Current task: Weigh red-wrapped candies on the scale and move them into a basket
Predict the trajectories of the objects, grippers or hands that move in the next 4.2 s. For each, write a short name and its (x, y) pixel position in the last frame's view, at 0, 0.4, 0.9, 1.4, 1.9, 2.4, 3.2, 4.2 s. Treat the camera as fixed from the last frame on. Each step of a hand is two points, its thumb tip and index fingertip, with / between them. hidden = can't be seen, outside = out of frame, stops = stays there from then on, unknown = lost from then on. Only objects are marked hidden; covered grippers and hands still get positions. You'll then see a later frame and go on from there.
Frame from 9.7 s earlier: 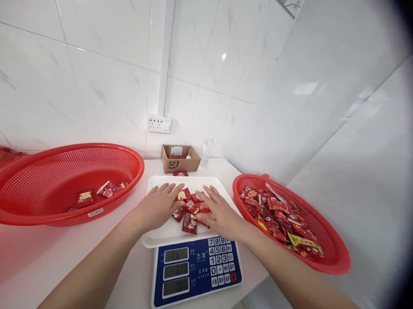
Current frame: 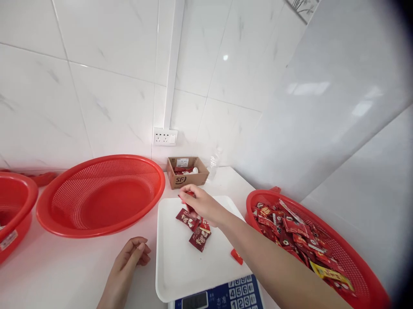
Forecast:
small red candies with white logo: (187, 198) (142, 188) stops
handful of red candy packets: (194, 221) (194, 221) (192, 216) (191, 216) (182, 191) (105, 208) stops
dark red candy packet: (199, 239) (199, 239) (199, 239) (199, 239) (199, 239) (199, 239) (192, 233) hidden
right hand: (180, 191)/(179, 193) (161, 173)/(169, 158) (180, 241)/(181, 212) (188, 216)/(186, 219) (181, 176)/(178, 185) (171, 166)/(173, 161) (190, 245)/(186, 225) (135, 156)/(136, 169)

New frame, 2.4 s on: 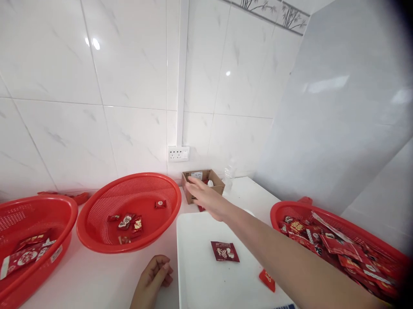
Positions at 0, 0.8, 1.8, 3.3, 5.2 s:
dark red candy packet: (225, 251) (213, 249) hidden hidden hidden
left hand: (168, 262)/(169, 266) (169, 263)/(171, 267) (171, 263)/(173, 268) (174, 270)/(172, 263) (182, 282)/(188, 272)
right hand: (186, 182)/(187, 177) (212, 265)/(206, 242) (154, 175)/(155, 186) (293, 258)/(289, 255) unknown

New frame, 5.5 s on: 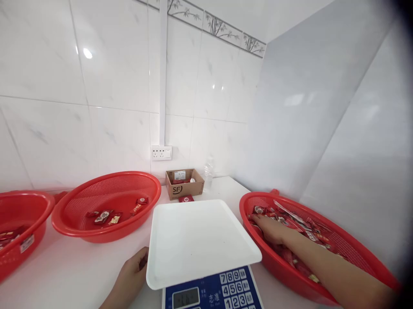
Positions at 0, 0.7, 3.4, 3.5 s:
red packet with white dots: hidden (246, 201) (180, 231) (180, 231)

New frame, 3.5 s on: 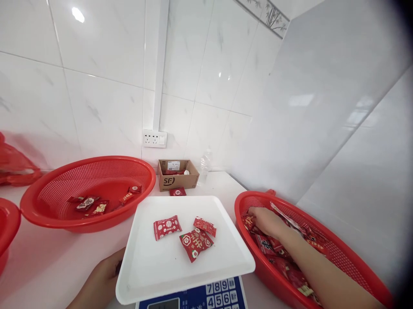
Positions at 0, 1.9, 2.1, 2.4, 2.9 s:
red candy packets with yellow print: hidden hidden hidden (258, 207) (215, 208)
left hand: (139, 268)/(150, 249) (143, 267)/(146, 265) unknown
right hand: (255, 218)/(250, 220) (238, 222)/(238, 218) unknown

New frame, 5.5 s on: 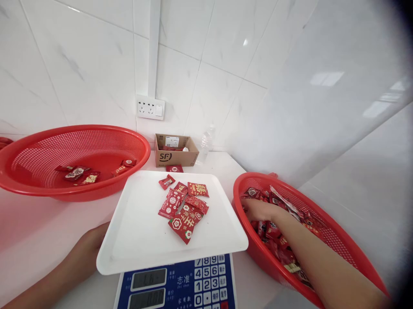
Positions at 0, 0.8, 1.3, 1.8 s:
red packet with white dots: (171, 203) (171, 203) (171, 203) (155, 210)
large red packet with gold lettering: (185, 222) (185, 222) (185, 222) (162, 236)
small red wrapped candy: hidden (252, 186) (191, 202) hidden
left hand: (134, 233)/(137, 229) (130, 239)/(137, 232) (125, 236)/(134, 230) (127, 239)/(137, 227)
right hand: (245, 216)/(235, 207) (252, 185)/(248, 185) (182, 202)/(187, 182) (145, 211)/(155, 184)

